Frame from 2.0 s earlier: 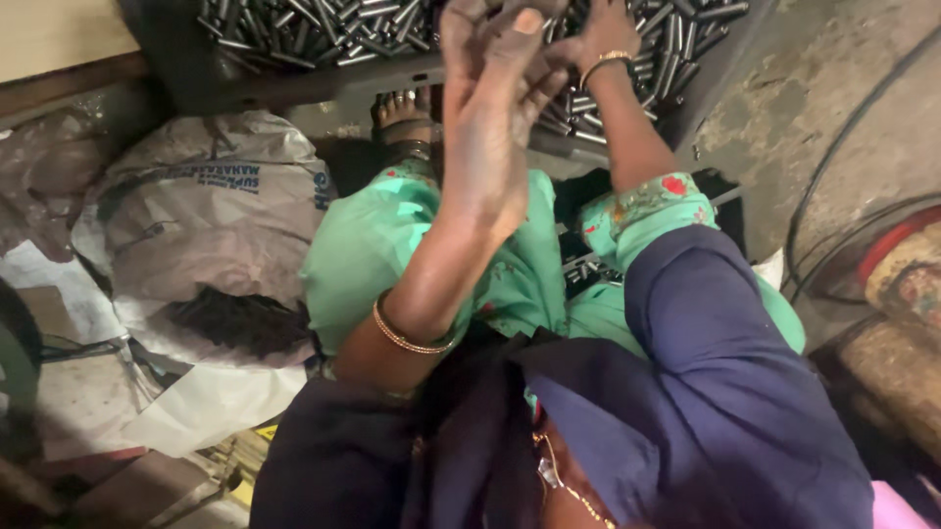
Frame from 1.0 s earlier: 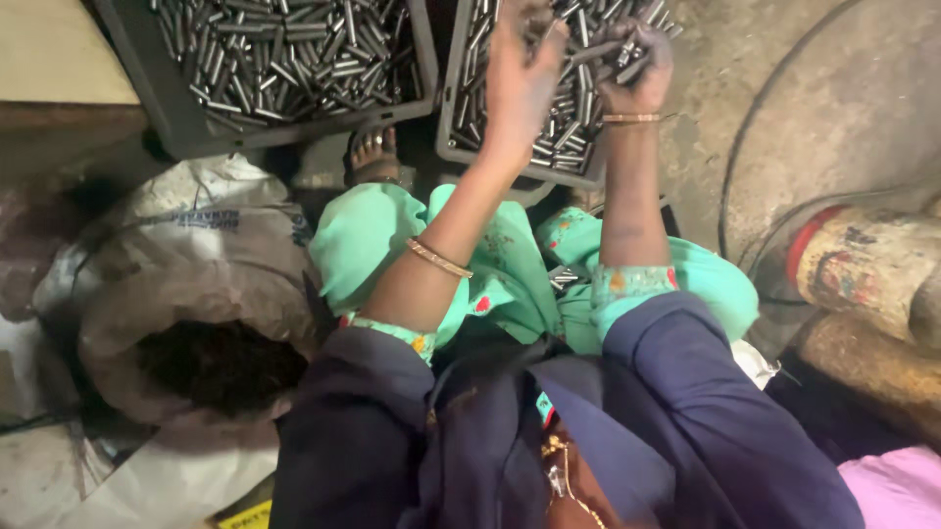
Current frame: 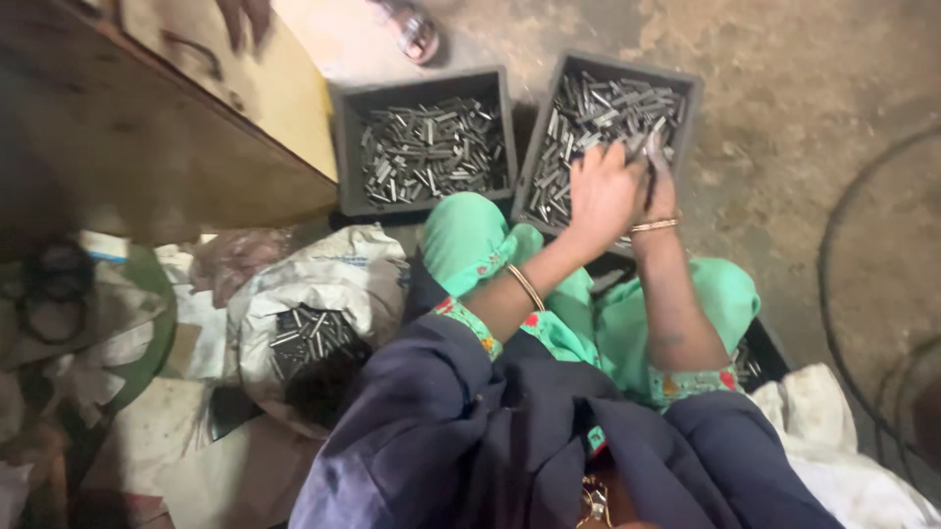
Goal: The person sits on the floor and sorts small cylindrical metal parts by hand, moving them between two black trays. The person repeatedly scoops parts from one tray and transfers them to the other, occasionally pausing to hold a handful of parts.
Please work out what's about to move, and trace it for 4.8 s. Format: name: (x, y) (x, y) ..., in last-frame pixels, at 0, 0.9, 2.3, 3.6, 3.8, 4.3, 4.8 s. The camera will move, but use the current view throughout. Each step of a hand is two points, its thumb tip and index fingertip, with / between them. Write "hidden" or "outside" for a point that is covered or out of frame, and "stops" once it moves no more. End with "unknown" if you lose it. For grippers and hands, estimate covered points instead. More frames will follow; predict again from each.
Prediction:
handful of cylindrical metal pins: (644, 147) (642, 198) (664, 220) (692, 229) (710, 237) (555, 250) (480, 218)
black plastic tray of metal pins: (426, 145) (426, 145) (426, 145) (426, 145) (426, 145) (426, 168) (433, 177)
left hand: (644, 178)/(642, 165) (648, 203)/(632, 152) (445, 217)/(421, 220) (479, 205)/(461, 176) (389, 182)/(360, 199) (360, 195)/(331, 212) (380, 209)/(376, 223)
right hand: (657, 125)/(636, 132) (649, 159)/(637, 148) (666, 193)/(658, 196) (695, 206)/(687, 203) (714, 220)/(705, 218) (550, 226)/(540, 232) (464, 189)/(472, 189)

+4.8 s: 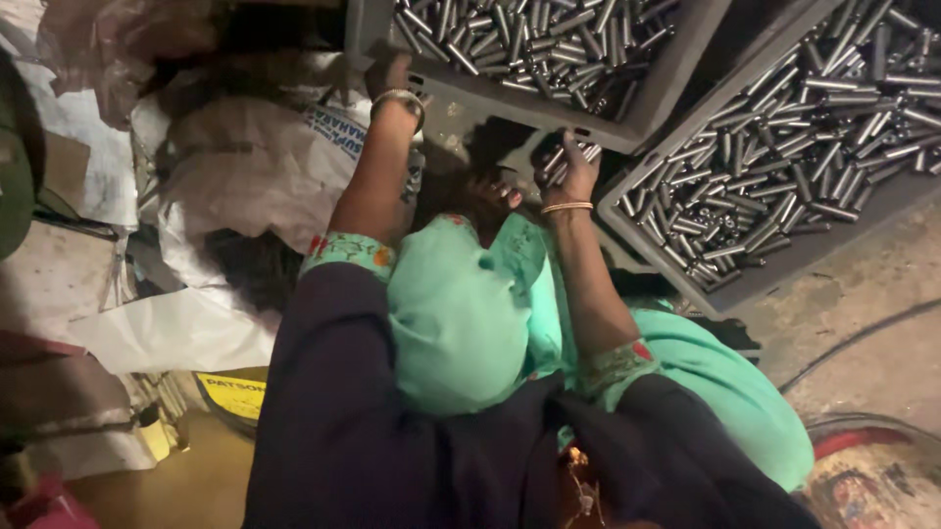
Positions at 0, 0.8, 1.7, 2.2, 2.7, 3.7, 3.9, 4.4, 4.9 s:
handful of cylindrical metal pins: (565, 162) (617, 121) (700, 70) (753, 38) (846, 321) (848, 395) (815, 368) (801, 285) (825, 263)
black plastic tray of metal pins: (529, 47) (555, 26) (540, 44) (584, 43) (578, 27) outside outside outside outside
left hand: (412, 22)/(396, 29) (454, 61)/(456, 77) (543, 107)/(523, 105) (632, 125)/(608, 150) (563, 145)/(563, 141) (451, 0)/outside outside (501, 109)/(455, 50) (473, 139)/(449, 93)
right hand: (567, 99)/(578, 98) (611, 66)/(653, 64) unknown

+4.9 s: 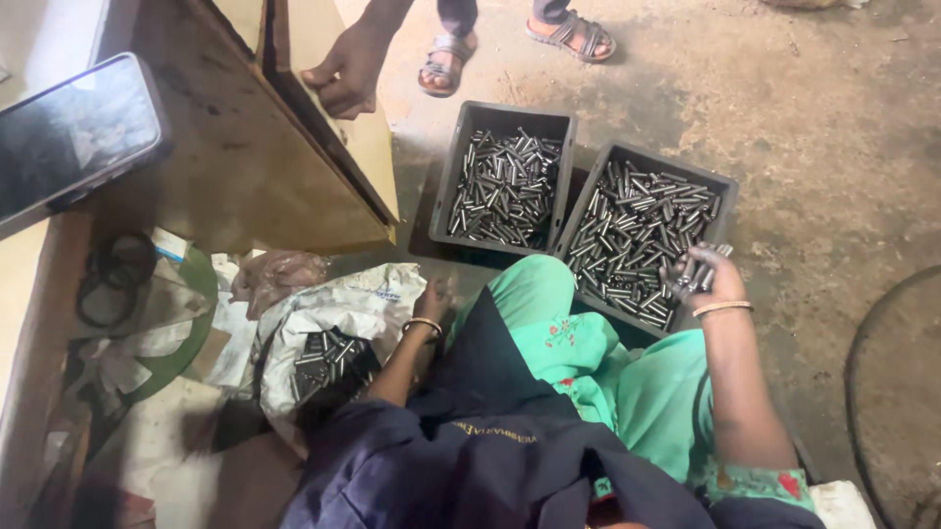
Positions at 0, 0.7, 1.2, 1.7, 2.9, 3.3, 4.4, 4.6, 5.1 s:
handful of cylindrical metal pins: (695, 273) (724, 280) (733, 284) (732, 281) (741, 284) (745, 288) stops
left hand: (462, 277)/(445, 261) (476, 301)/(467, 287) (479, 308)/(473, 295) (476, 288)/(468, 270) (480, 256)/(484, 245) (484, 258)/(489, 246) (489, 260)/(494, 250) stops
right hand: (690, 247)/(701, 241) (719, 250)/(722, 251) (732, 255)/(732, 256) (731, 253)/(732, 254) (738, 254)/(740, 257) (748, 259)/(746, 262) (756, 261)/(751, 264) stops

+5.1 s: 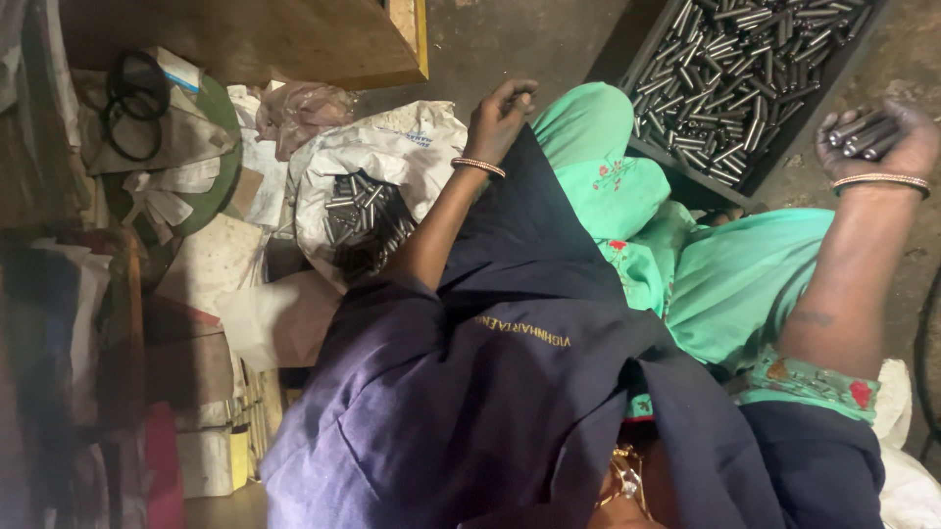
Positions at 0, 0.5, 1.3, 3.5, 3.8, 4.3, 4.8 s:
handful of cylindrical metal pins: (864, 135) (870, 139) (865, 135) (840, 103) (841, 103) (851, 109) (846, 111)
left hand: (532, 88)/(540, 77) (535, 90)/(542, 79) (534, 72)/(541, 60) outside outside outside outside
right hand: (899, 91)/(884, 99) (903, 94)/(884, 101) (897, 88)/(884, 95) (865, 57)/(858, 64) (870, 63)/(859, 64) (884, 60)/(871, 57) (876, 65)/(868, 64)

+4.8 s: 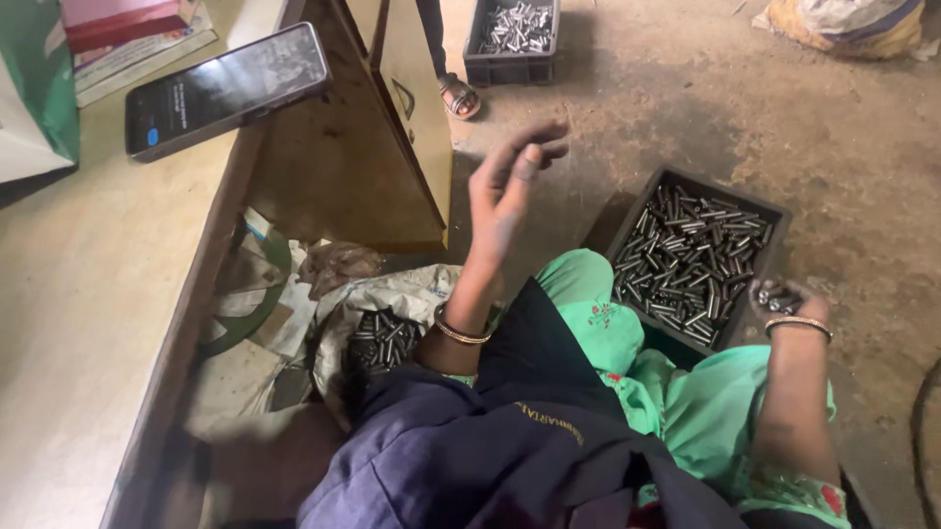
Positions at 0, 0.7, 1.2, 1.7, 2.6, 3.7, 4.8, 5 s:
handful of cylindrical metal pins: (778, 298) (776, 304) (781, 309) (779, 315) (782, 315) (805, 313) (789, 305) (791, 306)
left hand: (533, 146)/(549, 121) (502, 167)/(513, 145) (600, 270)/(618, 213) (781, 456)/(821, 394) (773, 417)/(774, 363) (626, 331)/(642, 300) (602, 313)/(617, 281) (603, 315)/(618, 283)
right hand: (787, 268)/(782, 267) (787, 274)/(781, 271) (787, 277)/(787, 278) (791, 287)/(787, 287) (799, 289)/(792, 289) (815, 282)/(812, 280) (801, 275)/(796, 270) (803, 276)/(797, 272)

